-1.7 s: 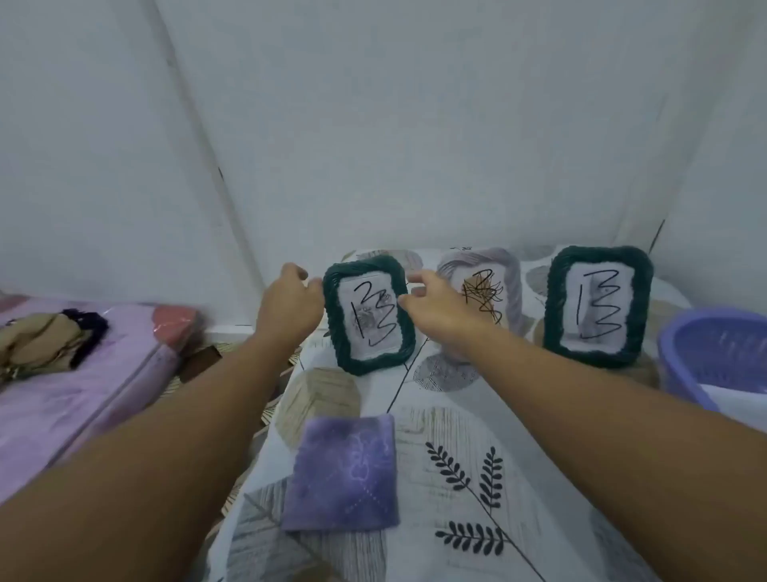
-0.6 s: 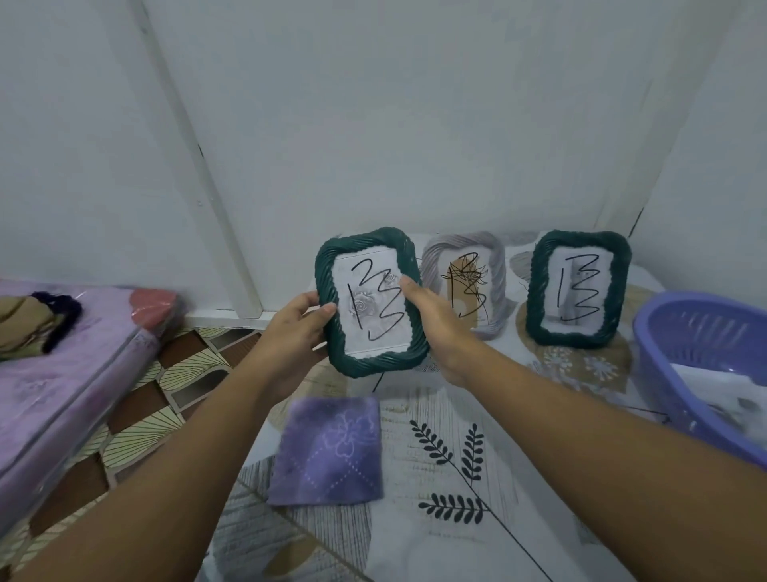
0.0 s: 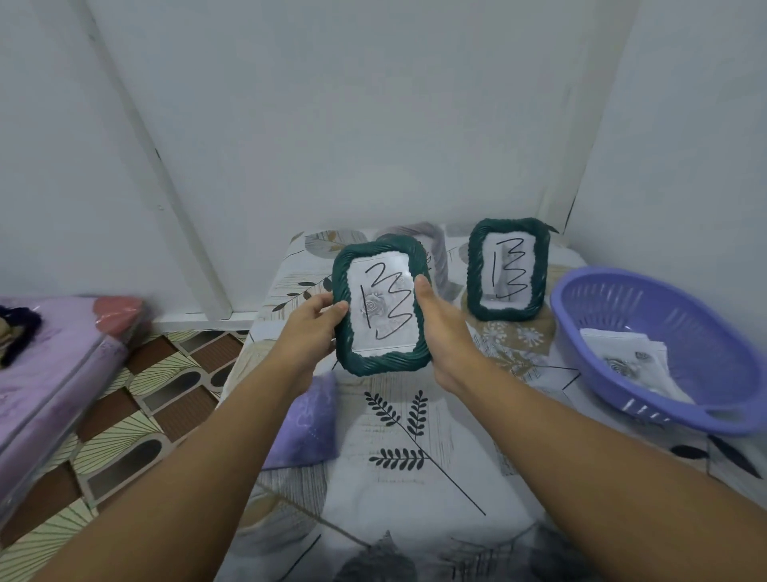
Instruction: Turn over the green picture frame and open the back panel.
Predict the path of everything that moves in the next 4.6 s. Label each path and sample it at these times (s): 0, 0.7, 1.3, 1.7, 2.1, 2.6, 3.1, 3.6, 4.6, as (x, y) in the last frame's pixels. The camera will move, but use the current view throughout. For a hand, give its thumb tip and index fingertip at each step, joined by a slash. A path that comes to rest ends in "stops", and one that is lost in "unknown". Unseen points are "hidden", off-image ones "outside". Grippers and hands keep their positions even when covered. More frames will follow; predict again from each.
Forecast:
green woven picture frame: (382, 305) (378, 314) (419, 380) (421, 395) (420, 402) stops
brown cardboard back panel: hidden hidden (420, 379) (419, 395) (418, 400) stops
left hand: (342, 304)/(346, 299) (378, 299)/(379, 312) (378, 349)/(382, 355) (388, 362)/(377, 354) (384, 365)/(376, 366) (371, 355)/(377, 356) (384, 355)/(378, 358) (370, 357)/(375, 355) (369, 357)/(374, 353)
right hand: (418, 278)/(397, 294) (382, 322)/(383, 307) (449, 345)/(447, 343) (453, 370)/(461, 379) (453, 377)/(463, 380) (439, 349)/(449, 356) (437, 350)/(452, 360) (437, 348)/(452, 361) (448, 349)/(450, 362)

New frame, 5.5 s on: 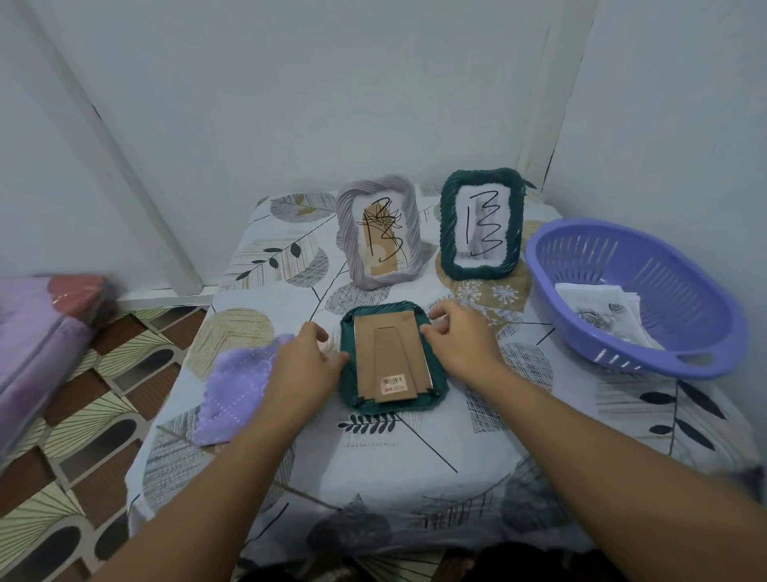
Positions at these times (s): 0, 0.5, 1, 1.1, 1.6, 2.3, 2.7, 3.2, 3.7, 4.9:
left hand: (345, 350)/(329, 344) (358, 405)/(362, 403) (353, 400)/(363, 399) (354, 399)/(364, 401) (355, 403)/(366, 412) (345, 374)/(339, 370) stops
right hand: (424, 324)/(429, 318) (425, 395)/(429, 389) (433, 394)/(428, 389) (434, 396)/(428, 389) (435, 397)/(427, 390) (436, 397)/(426, 390) (435, 398)/(423, 396) (437, 396)/(427, 390) (434, 399)/(422, 398) (363, 361)/(397, 324)

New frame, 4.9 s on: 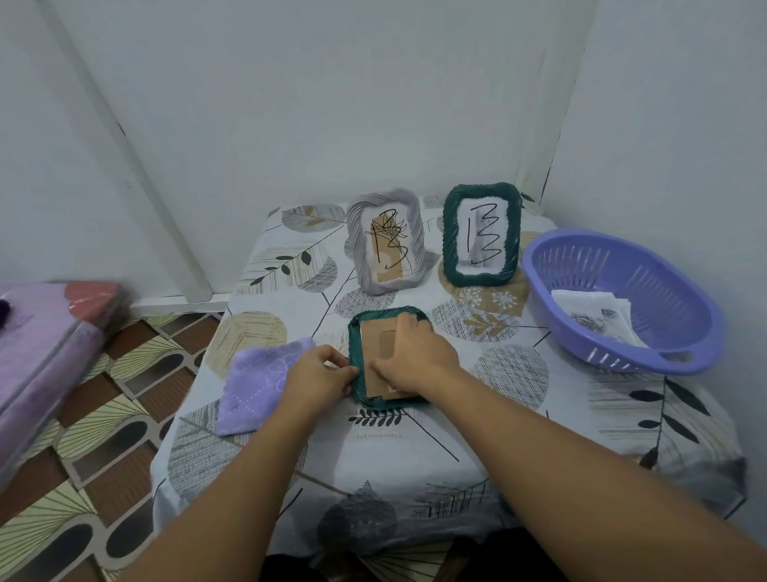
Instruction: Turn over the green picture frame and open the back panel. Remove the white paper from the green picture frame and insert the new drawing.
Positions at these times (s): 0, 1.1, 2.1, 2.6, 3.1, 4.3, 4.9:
brown cardboard back panel: (386, 353) (389, 348) (392, 342) (392, 336) (430, 328) (470, 346) (482, 350)
left hand: (354, 370)/(347, 371) (356, 372)/(346, 369) (371, 346)/(370, 358) (364, 340)/(369, 346) (350, 344)/(338, 345) (345, 353)/(339, 362) (379, 360)/(349, 363)
right hand: (372, 359)/(403, 326) (376, 349)/(406, 322) (375, 341)/(411, 318) (394, 323)/(413, 303) (433, 319)/(451, 295) (464, 337)/(487, 321) (402, 353)/(423, 342)

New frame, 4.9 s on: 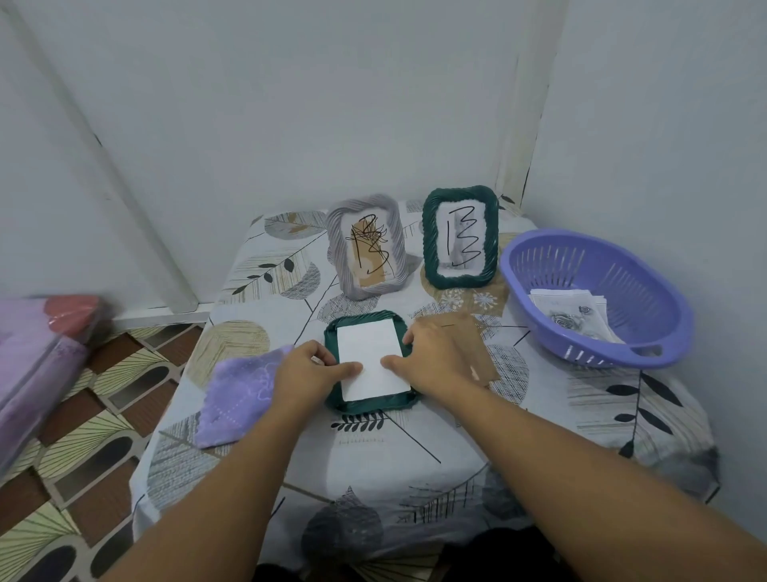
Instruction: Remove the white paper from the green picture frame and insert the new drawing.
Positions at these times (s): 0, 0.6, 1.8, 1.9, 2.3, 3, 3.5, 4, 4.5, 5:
white paper with faint grey print: (372, 359) (370, 358) (372, 358) (372, 356) (372, 333) (417, 316) (489, 326) (531, 334) (531, 344) (530, 352)
purple plastic basket: (597, 298) (597, 298) (597, 298) (597, 298) (597, 298) (597, 298) (601, 294) (613, 288) (601, 293) (602, 293)
left hand: (361, 365)/(332, 370) (360, 374)/(337, 366) (351, 363)/(335, 366) (352, 363)/(335, 367) (358, 345)/(331, 345) (384, 316)/(384, 331) (456, 323)/(452, 338) (512, 332)/(507, 339) (525, 339)/(522, 339) (497, 288)/(502, 303)
right hand: (383, 357)/(405, 345) (381, 364)/(402, 349) (392, 357)/(402, 359) (392, 356)/(400, 361) (395, 328)/(398, 328) (467, 283)/(473, 282) (569, 330)/(558, 322) (574, 311)/(566, 308) (566, 329)/(553, 320) (538, 307)/(547, 316)

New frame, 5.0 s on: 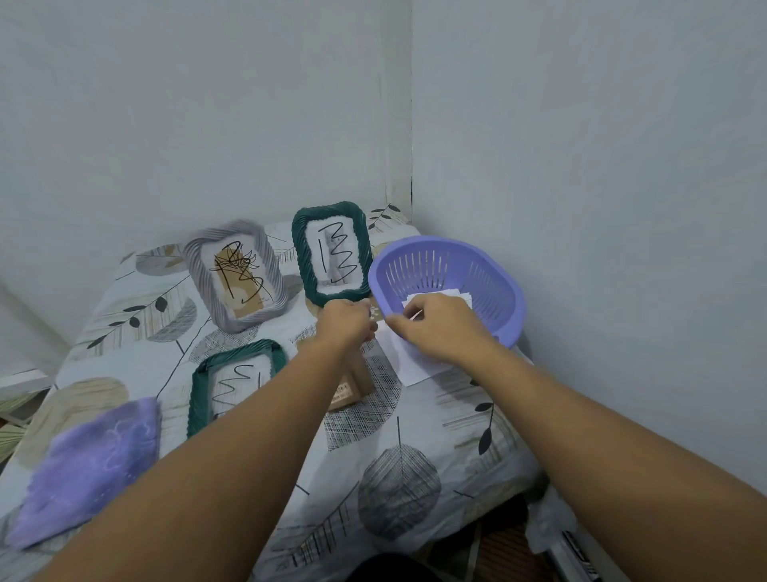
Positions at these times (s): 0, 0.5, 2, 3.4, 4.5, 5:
white paper with dark drawing: (443, 302) (437, 315) (392, 262) (200, 393) (187, 410) (188, 407)
left hand: (364, 302)/(368, 316) (391, 302)/(385, 320) (389, 254)/(381, 274) (206, 371)/(195, 386) (220, 392)/(202, 393) (223, 391)/(207, 384)
right hand: (391, 317)/(405, 323) (456, 320)/(461, 309) (420, 263)/(424, 274) (254, 367)/(263, 365) (257, 377)/(270, 364) (260, 376)/(269, 360)

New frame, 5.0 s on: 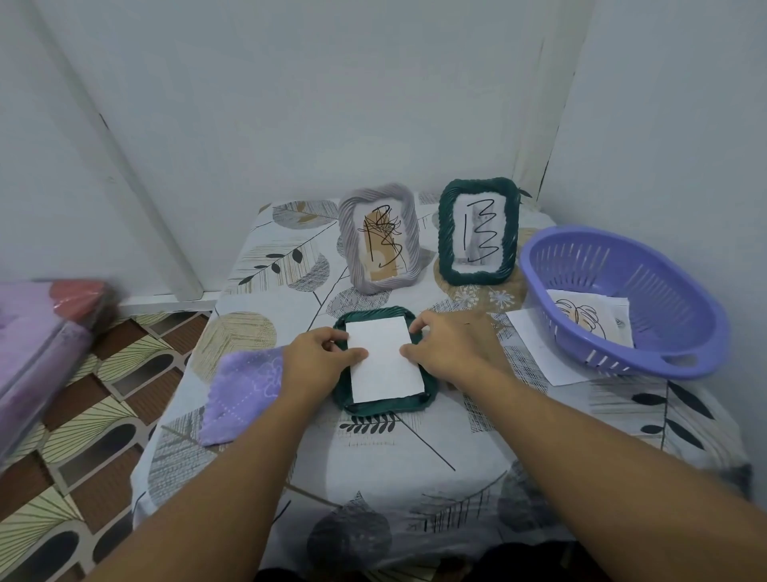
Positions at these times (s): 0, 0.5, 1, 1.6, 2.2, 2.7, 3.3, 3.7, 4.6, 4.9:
brown cardboard back panel: (482, 340) (482, 340) (482, 340) (467, 347) (421, 315) (377, 328) (382, 352) (383, 355) stops
left hand: (366, 349)/(350, 338) (365, 347)/(349, 336) (339, 331)/(335, 332) (336, 340)/(336, 344) (340, 309)/(339, 315) (348, 328)/(346, 332) (357, 346)/(352, 354) (357, 349)/(350, 358) (359, 354)/(350, 361) (362, 357)/(349, 362)
right hand: (405, 342)/(413, 328) (402, 343)/(400, 323) (421, 309)/(429, 306) (448, 354)/(496, 309) (397, 319)/(443, 280) (403, 310)/(403, 305) (399, 340)/(405, 333) (401, 341)/(406, 334) (405, 344)/(410, 345) (401, 344)/(408, 337)

